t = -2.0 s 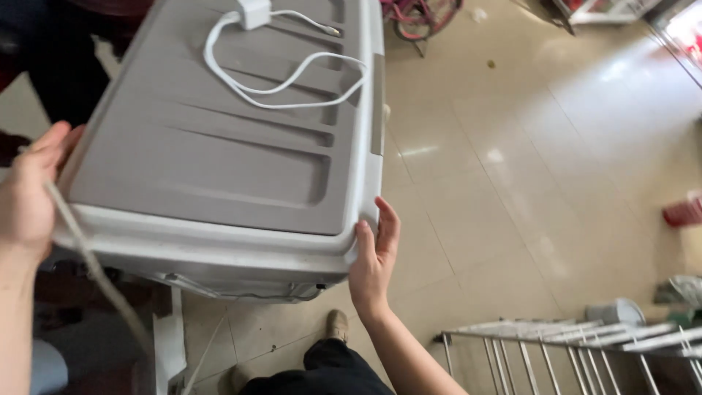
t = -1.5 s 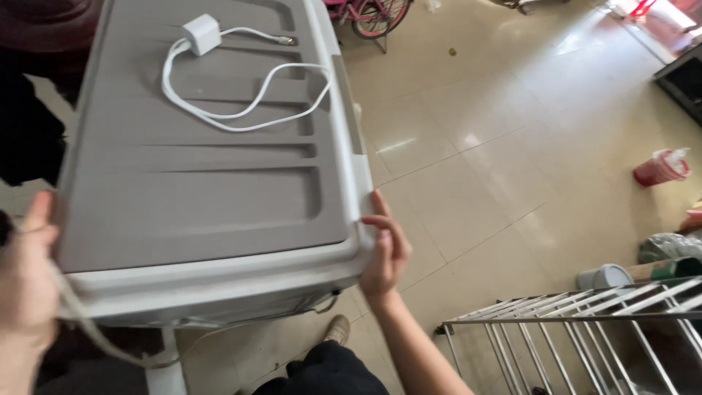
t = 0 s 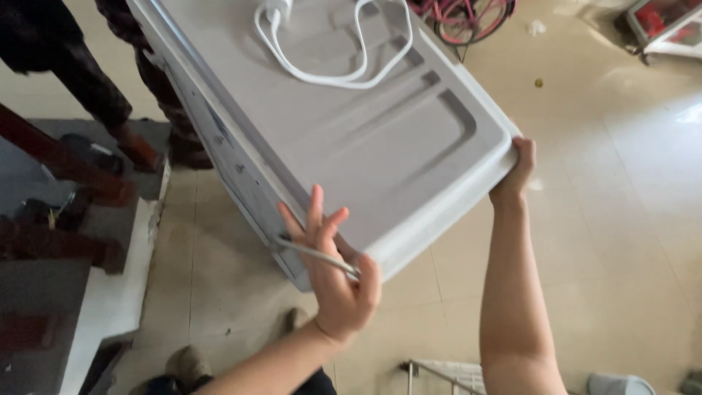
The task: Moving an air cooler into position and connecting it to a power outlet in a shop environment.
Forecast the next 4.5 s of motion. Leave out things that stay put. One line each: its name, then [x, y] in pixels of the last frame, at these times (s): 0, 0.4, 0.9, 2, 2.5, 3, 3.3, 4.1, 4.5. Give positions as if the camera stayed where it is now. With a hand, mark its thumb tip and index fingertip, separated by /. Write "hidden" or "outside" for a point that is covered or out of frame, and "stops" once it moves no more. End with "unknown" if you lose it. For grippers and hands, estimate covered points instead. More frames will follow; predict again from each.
grey and white air cooler: [324, 126] [327, 150] [339, 208] [337, 134] [342, 98] [350, 78] [364, 67] [426, 67] [473, 63]
grey power cord with plug: [318, 256] [250, 286] [163, 286] [179, 62] [209, 37] [196, 38] [222, 25] [326, 8] [393, 1]
left hand: [367, 252]/[340, 208] [288, 282]/[269, 228] [195, 288]/[199, 223] [200, 85]/[242, 55] [228, 33]/[257, 25] [224, 25]/[259, 20] [241, 22]/[274, 19] [356, 16]/[375, 4] [422, 1]/outside
right hand: [520, 139]/[503, 127] [513, 188]/[496, 186] [507, 303]/[493, 307] [430, 288]/[448, 273] [388, 234]/[411, 234] [381, 229]/[406, 231] [387, 225]/[422, 223] [442, 191]/[469, 195] [509, 173]/[530, 173]

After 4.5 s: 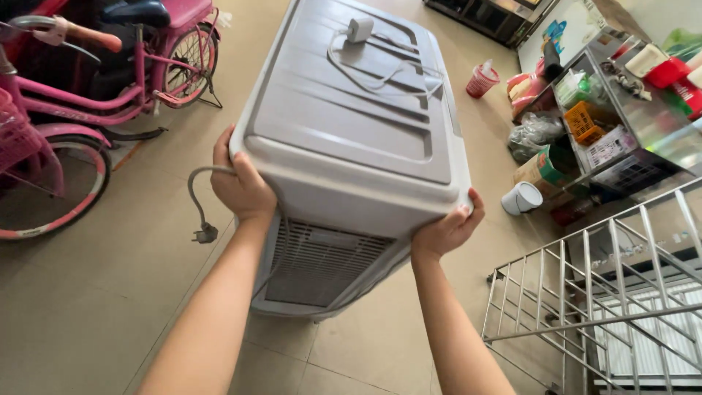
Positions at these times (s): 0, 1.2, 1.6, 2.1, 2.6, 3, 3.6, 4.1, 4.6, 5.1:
grey and white air cooler: [349, 159] [343, 64] [350, 35] [350, 19] [369, 0] outside outside outside outside outside
grey power cord with plug: [197, 178] [232, 62] [256, 35] outside outside outside outside outside outside outside
left hand: [237, 153]/[233, 128] [261, 43]/[256, 30] [281, 18]/[277, 11] outside outside outside outside outside outside outside
right hand: [466, 209]/[470, 192] [429, 94]/[435, 85] [427, 74]/[434, 67] [427, 43]/[433, 37] [429, 30]/[434, 25] [435, 9]/[438, 6] outside outside outside outside

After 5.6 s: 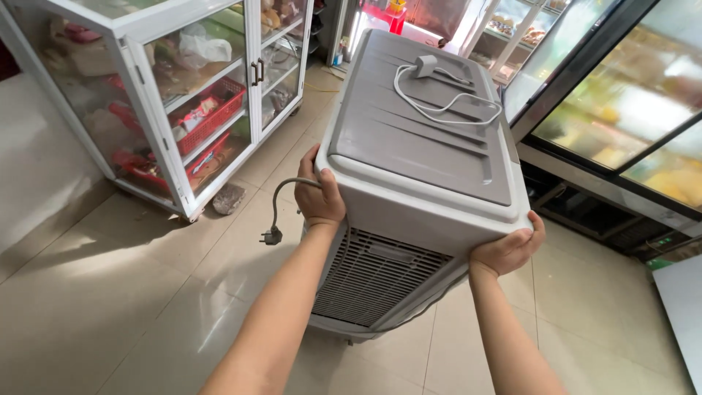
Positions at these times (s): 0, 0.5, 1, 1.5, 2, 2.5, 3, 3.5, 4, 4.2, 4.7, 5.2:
grey and white air cooler: [415, 187] [412, 135] [406, 101] [397, 75] [398, 59] [393, 44] [401, 46] [420, 31] [430, 32] [428, 33] [418, 32] [418, 32]
grey power cord with plug: [280, 189] [326, 101] [358, 49] [366, 18] outside outside outside outside outside outside outside outside
left hand: [325, 167]/[318, 144] [350, 97]/[342, 84] [357, 59]/[350, 47] [353, 39]/[348, 31] [353, 16]/[351, 10] [330, 6]/[333, 4] outside outside outside outside outside [305, 5]/[307, 10]
right hand: [530, 228]/[529, 211] [513, 150]/[513, 142] [499, 101]/[502, 94] [478, 82]/[483, 76] [467, 59]/[473, 54] [433, 54]/[447, 48] [394, 44]/[415, 36] [355, 27]/[356, 21] [339, 13]/[338, 8] [331, 10]/[330, 6] [329, 11]/[319, 10] outside

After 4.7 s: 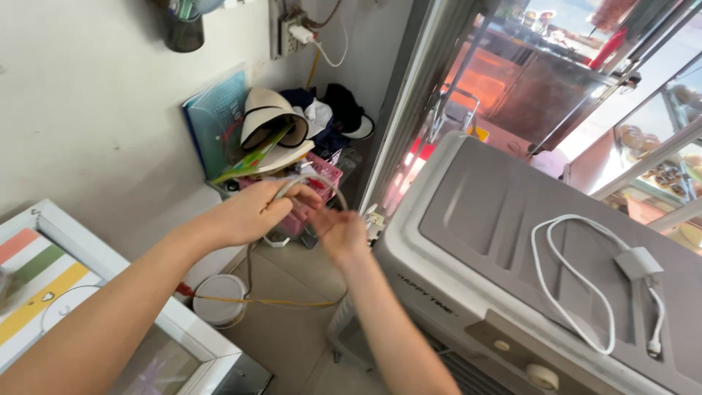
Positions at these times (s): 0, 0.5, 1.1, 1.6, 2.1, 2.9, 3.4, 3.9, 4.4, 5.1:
grey and white air cooler: [526, 285] [526, 285] [526, 285] [526, 285] [526, 285] [526, 285] [504, 310] [462, 262] [432, 263] [446, 250]
grey power cord with plug: [294, 184] [314, 172] [330, 131] [316, 75] [299, 54] [352, 194] stops
left hand: [289, 207]/[314, 207] [275, 257]/[285, 248] [259, 218]/[269, 204] [268, 231]/[279, 218] [254, 224]/[267, 214] [260, 215]/[271, 206] [394, 252]/[384, 221] [465, 331]/[477, 284] [451, 298]/[456, 270] [454, 304]/[465, 266]
right hand: [339, 213]/[322, 208] [395, 100]/[378, 100] [330, 110]/[332, 111] [309, 108]/[317, 97] [300, 90]/[306, 88] [288, 120]/[302, 124] [480, 166]/[490, 142] outside outside/[692, 382] outside/[686, 394]

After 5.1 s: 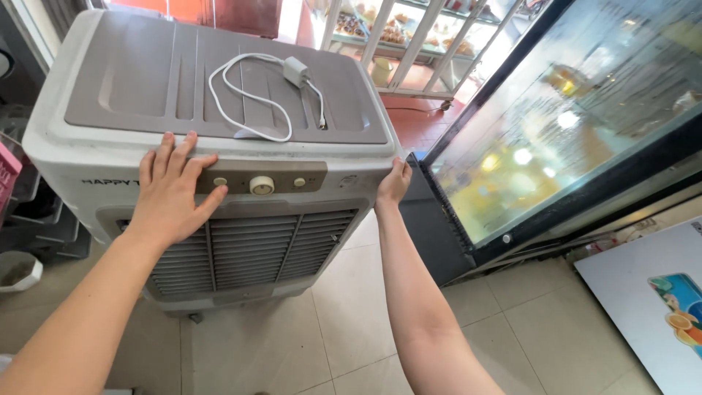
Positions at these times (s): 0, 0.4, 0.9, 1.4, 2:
grey and white air cooler: [225, 165] [226, 172] [249, 180] [252, 181] [256, 179]
left hand: [223, 193]/[212, 156] [207, 196]/[211, 169] [176, 192]/[173, 166] [174, 173]/[172, 145] [179, 165]/[172, 135]
right hand: [402, 158]/[397, 156] [408, 176]/[406, 175] [425, 210]/[425, 213] [421, 222]/[424, 222] [415, 198]/[416, 199]

